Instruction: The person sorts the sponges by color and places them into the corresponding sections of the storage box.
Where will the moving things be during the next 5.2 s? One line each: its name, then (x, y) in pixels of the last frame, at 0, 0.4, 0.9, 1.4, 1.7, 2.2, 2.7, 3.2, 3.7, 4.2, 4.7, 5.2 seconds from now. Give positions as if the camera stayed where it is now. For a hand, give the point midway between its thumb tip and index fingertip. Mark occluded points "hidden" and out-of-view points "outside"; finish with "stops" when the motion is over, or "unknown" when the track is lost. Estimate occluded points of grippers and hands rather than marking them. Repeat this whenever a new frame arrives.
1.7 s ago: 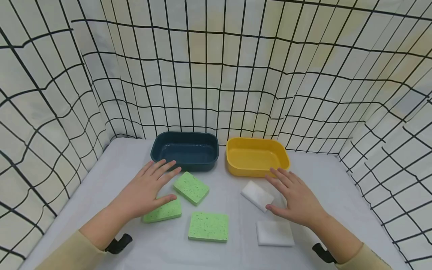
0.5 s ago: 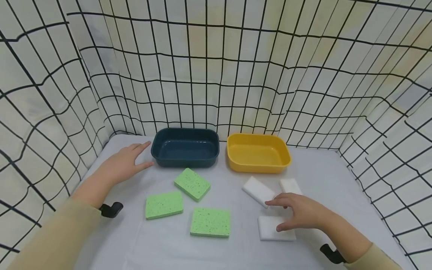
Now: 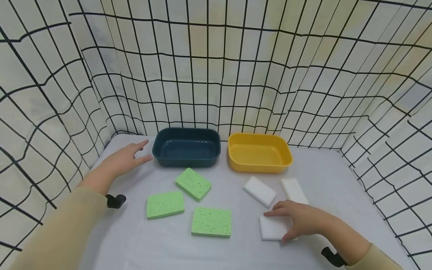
white sponge: (277, 228) (276, 227) (269, 220) (269, 221) (269, 217) (266, 200) (252, 173) (218, 149) (187, 147) (178, 152) (176, 149) (177, 148)
right hand: (263, 227) (262, 227) (258, 222) (261, 222) (263, 218) (260, 203) (245, 178) (214, 153) (184, 148) (175, 152) (172, 149) (172, 145)

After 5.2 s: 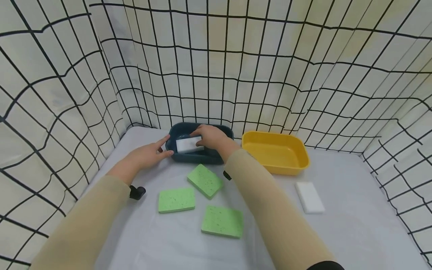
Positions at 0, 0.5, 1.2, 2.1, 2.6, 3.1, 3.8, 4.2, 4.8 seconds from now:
white sponge: (277, 192) (277, 192) (277, 192) (277, 192) (276, 193) (276, 193) (274, 192) (271, 187) (256, 170)
right hand: (185, 141) (190, 140) (235, 157) (272, 191) (263, 197) (261, 197) (265, 194) (263, 189) (249, 173)

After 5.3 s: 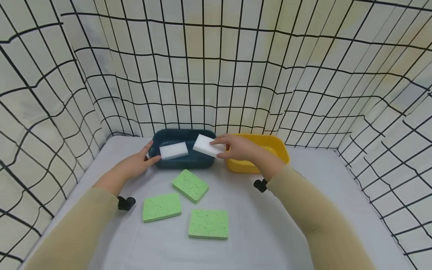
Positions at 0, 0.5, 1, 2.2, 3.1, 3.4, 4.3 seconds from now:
white sponge: (209, 146) (194, 147) (193, 154) stops
right hand: (205, 151) (190, 150) (188, 154) (215, 156) (276, 183) (277, 190) (277, 195)

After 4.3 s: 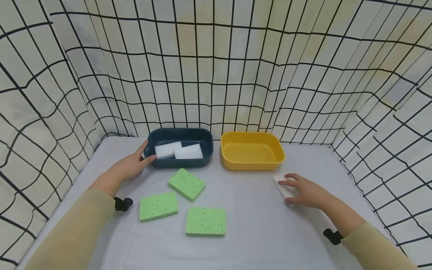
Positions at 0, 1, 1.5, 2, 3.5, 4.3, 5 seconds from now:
white sponge: (286, 189) (285, 187) (281, 186) (273, 183) (187, 145) (177, 144) (178, 144)
right hand: (272, 191) (276, 191) (275, 191) (267, 186) (183, 146) (176, 143) (190, 142)

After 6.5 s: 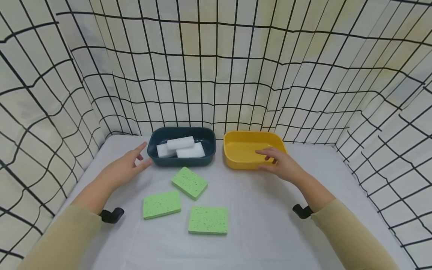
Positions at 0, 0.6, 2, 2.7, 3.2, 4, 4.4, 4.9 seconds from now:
green sponge: (209, 221) (209, 221) (209, 221) (209, 221) (208, 221) (208, 221) (207, 214) (207, 197)
left hand: (143, 151) (153, 159) (187, 192) (202, 212) (205, 220) (204, 223) (203, 215) (200, 199)
right hand: (248, 160) (263, 158) (273, 153) stops

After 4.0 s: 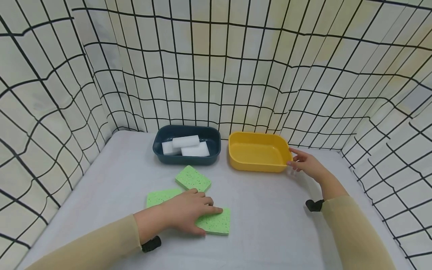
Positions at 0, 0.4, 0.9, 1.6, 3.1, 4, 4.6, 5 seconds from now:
green sponge: (211, 221) (210, 213) (211, 197) (222, 201) (253, 151) (264, 156) stops
left hand: (207, 222) (206, 214) (203, 198) (215, 201) (243, 153) (258, 156) (256, 155) (254, 160)

